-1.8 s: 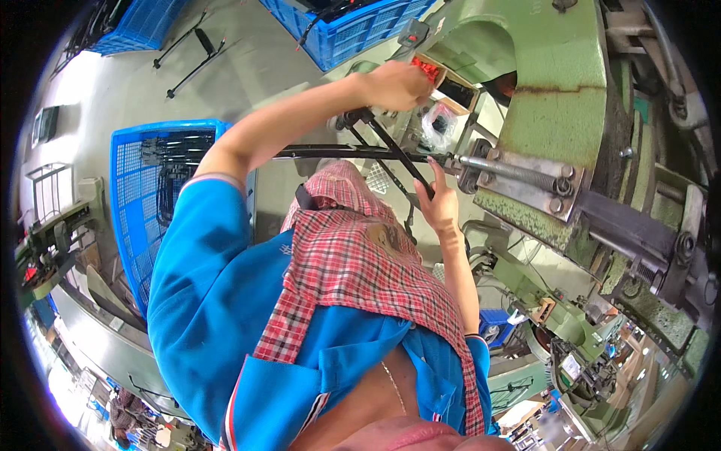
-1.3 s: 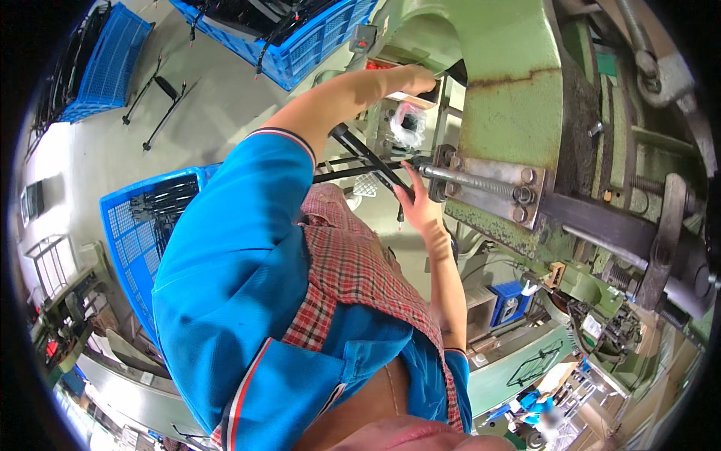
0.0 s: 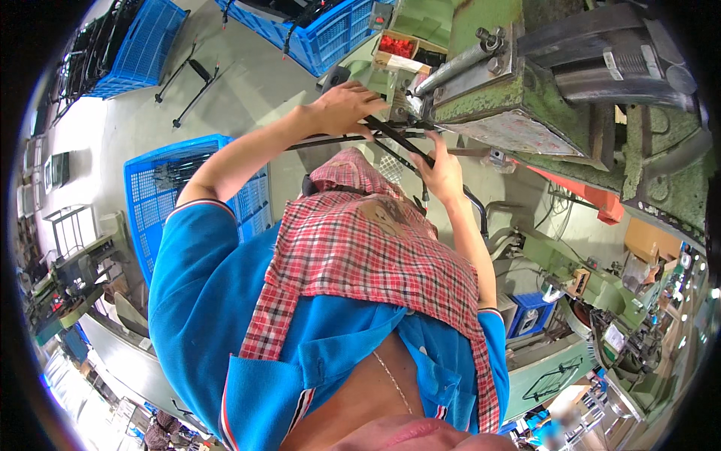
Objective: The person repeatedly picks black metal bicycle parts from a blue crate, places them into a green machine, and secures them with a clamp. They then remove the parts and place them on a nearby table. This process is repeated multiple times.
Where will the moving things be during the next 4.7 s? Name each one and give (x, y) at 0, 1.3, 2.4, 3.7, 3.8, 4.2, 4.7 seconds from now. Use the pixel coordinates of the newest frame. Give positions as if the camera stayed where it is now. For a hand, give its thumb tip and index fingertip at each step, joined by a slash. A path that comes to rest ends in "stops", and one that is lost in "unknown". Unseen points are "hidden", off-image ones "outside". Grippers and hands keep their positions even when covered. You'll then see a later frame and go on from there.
black folding tube frame assembly: (392, 134) (415, 128) (411, 129) (409, 129) (407, 127) (412, 128) (412, 130)
left hand: (371, 128)/(389, 105) (401, 122)/(411, 110) (346, 143)/(354, 130) (348, 141)/(354, 131) (349, 141)/(354, 132) (395, 49)/(396, 46) (400, 44)/(408, 41)
right hand: (414, 156)/(429, 135) (436, 166)/(441, 168) (428, 172)/(434, 174) (429, 165)/(432, 153) (429, 166)/(433, 153) (430, 170)/(434, 156) (427, 165)/(431, 156)

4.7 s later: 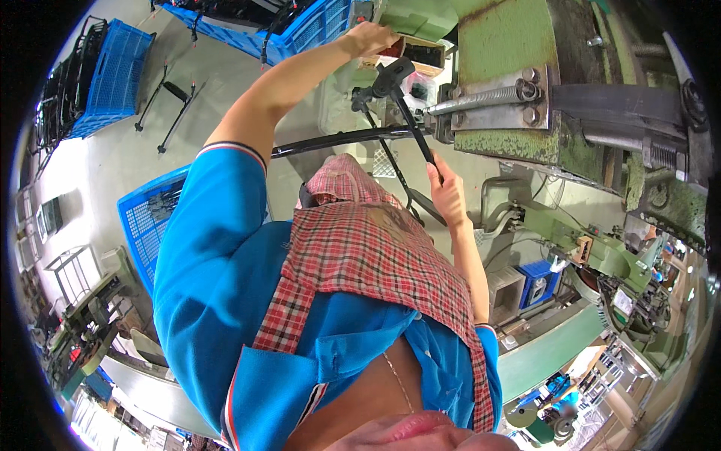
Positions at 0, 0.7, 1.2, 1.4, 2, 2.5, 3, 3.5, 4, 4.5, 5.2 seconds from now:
black folding tube frame assembly: (410, 131) (409, 131) (407, 130) (409, 128) (421, 140) (403, 129) (402, 132) (404, 132) (396, 162) (540, 291) (546, 283)
small red plastic washer: hidden hidden hidden hidden (416, 125) (415, 124) (414, 128) (410, 146) (407, 165) (551, 273) hidden
left hand: (384, 41)/(391, 37) (347, 133)/(334, 131) (346, 134)/(333, 133) (371, 128)/(361, 121) (419, 137)/(412, 122) (332, 146)/(333, 126) (330, 155)/(336, 137) (331, 151)/(336, 136) (321, 185)/(326, 166) (472, 266)/(471, 263) (513, 306)/(519, 302)
right hand: (430, 164)/(432, 154) (431, 162)/(432, 148) (425, 162)/(429, 146) (427, 162)/(432, 145) (429, 162)/(431, 145) (429, 164)/(431, 148) (431, 164)/(433, 148) (433, 163)/(434, 147) (417, 206)/(422, 182) (547, 345)/(558, 348) (549, 296)/(556, 296)

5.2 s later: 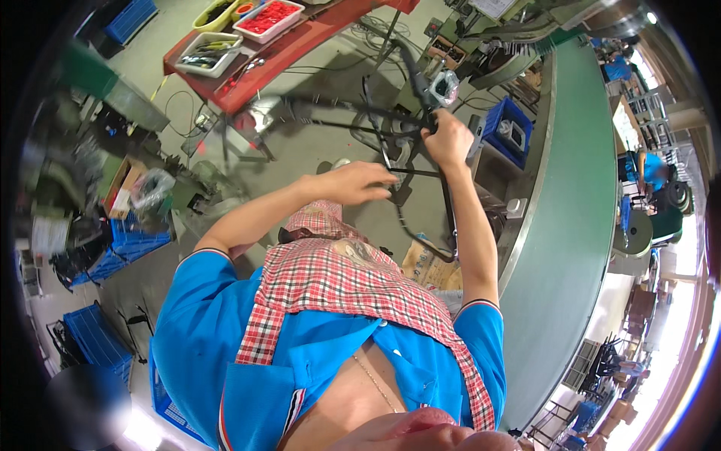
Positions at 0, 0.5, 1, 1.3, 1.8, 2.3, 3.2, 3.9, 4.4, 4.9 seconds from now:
black folding tube frame assembly: (389, 126) (406, 84) (425, 67) (426, 71) (423, 73) (420, 87) (433, 64) (435, 70) (441, 61) (442, 60)
left hand: (385, 197)/(397, 182) (405, 71)/(407, 66) (434, 50)/(432, 44) (431, 51)/(431, 48) (430, 51)/(433, 50) (438, 53)/(436, 53) (441, 51)/(440, 47) (424, 70)/(434, 59) (430, 62)/(443, 58) (432, 58)/(439, 56)
right hand: (426, 128)/(435, 117) (430, 89)/(437, 80) (449, 75)/(455, 67) (446, 75)/(453, 69) (448, 80)/(453, 74) (442, 90)/(445, 88) (437, 76)/(447, 74) (439, 76)/(447, 69) (444, 66)/(448, 59) (444, 65)/(445, 59)

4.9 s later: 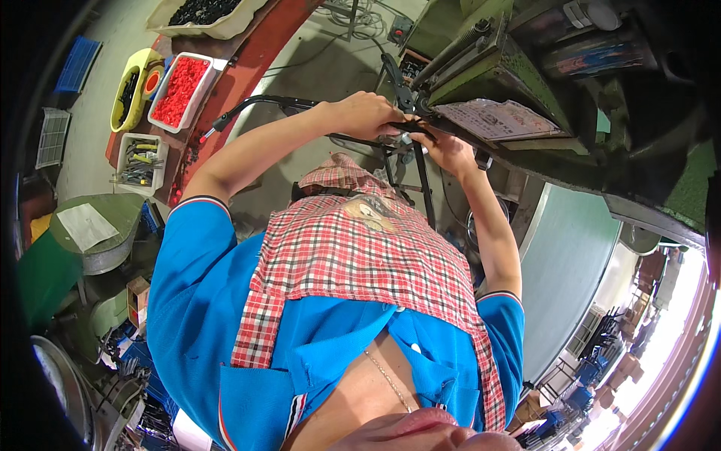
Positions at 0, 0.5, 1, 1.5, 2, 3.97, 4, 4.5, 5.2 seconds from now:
black folding tube frame assembly: (410, 126) (408, 122) (406, 124) (400, 126) (407, 128) (433, 274) (442, 289) (592, 371) (577, 249)
left hand: (394, 132)/(406, 120) (397, 129)/(410, 118) (396, 130)/(406, 116) (384, 128)/(395, 109) (388, 131)/(387, 115) (401, 282)/(396, 268) (408, 295)/(406, 280) (598, 298)/(608, 284) (279, 222)/(277, 220)
right hand: (413, 136)/(416, 119) (417, 131)/(418, 113) (411, 129)/(417, 114) (432, 161)/(442, 151) (423, 173)/(431, 165) (444, 322)/(453, 310) (449, 336)/(460, 325) (581, 345)/(594, 344) (414, 130)/(416, 125)

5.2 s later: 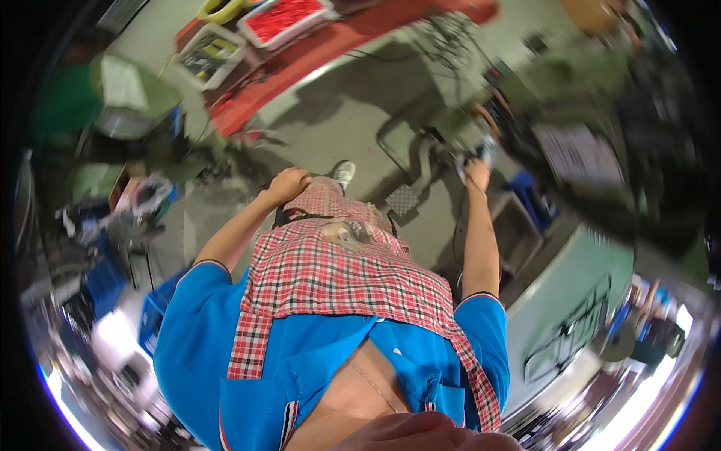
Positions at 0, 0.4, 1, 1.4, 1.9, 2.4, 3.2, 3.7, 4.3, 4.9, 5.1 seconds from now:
black U-shaped handle with plastic ends: (431, 446) (431, 446) (431, 446) (431, 446) (431, 446) (431, 446) (431, 446) (431, 446) (431, 446) (494, 409) (494, 404)
left hand: (308, 180)/(306, 178) (301, 159)/(298, 156) (441, 179)/(439, 170) (416, 165)/(412, 160) (167, 212)/(169, 212) (120, 243)/(121, 245) (129, 240)/(130, 245) (133, 234)/(135, 239) (227, 175)/(228, 182) (287, 197)/(286, 209) (311, 225)/(306, 225)
right hand: (465, 162)/(468, 159) (471, 164)/(472, 166) (444, 175)/(438, 175) (448, 174)/(435, 171) (471, 159)/(479, 161) (488, 164)/(493, 164) (508, 156)/(506, 154) (502, 152)/(497, 150) (457, 166)/(469, 160) (486, 400)/(488, 412) (483, 398)/(478, 403)

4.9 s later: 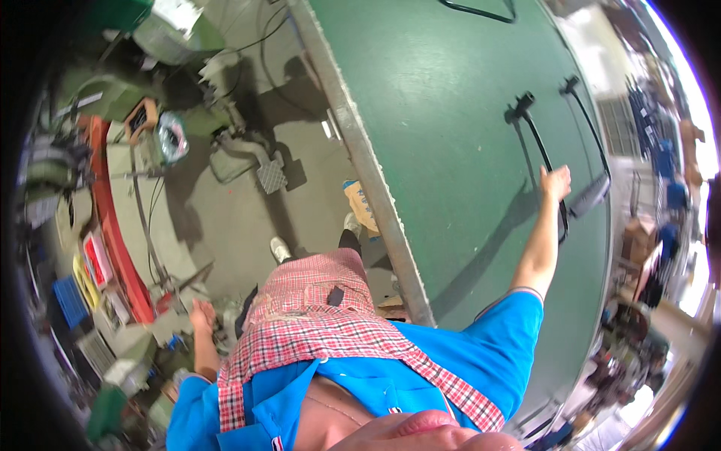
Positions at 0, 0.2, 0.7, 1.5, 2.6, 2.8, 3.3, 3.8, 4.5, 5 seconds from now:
black U-shaped handle with plastic ends: (549, 163) (529, 161) (241, 439) outside (269, 444) (267, 450) outside outside outside outside
black tube frame with crossbars: hidden hidden hidden hidden (308, 433) (316, 439) outside (254, 444) (228, 432) (213, 431)
left hand: (193, 298)/(201, 303) (210, 292)/(218, 292) (266, 335)/(273, 329) (322, 420)/(321, 415) (309, 438)/(308, 434) (318, 444)/(319, 442) outside outside (234, 436)/(234, 433) (216, 434)/(216, 432)
right hand: (544, 163)/(566, 168) (530, 170)/(538, 179) (305, 378)/(315, 380) (260, 381)/(255, 373) (261, 402)/(263, 400) (258, 399)/(260, 398) (249, 412)/(247, 404) (225, 415)/(224, 409) (213, 420)/(198, 419) (199, 413)/(185, 413)

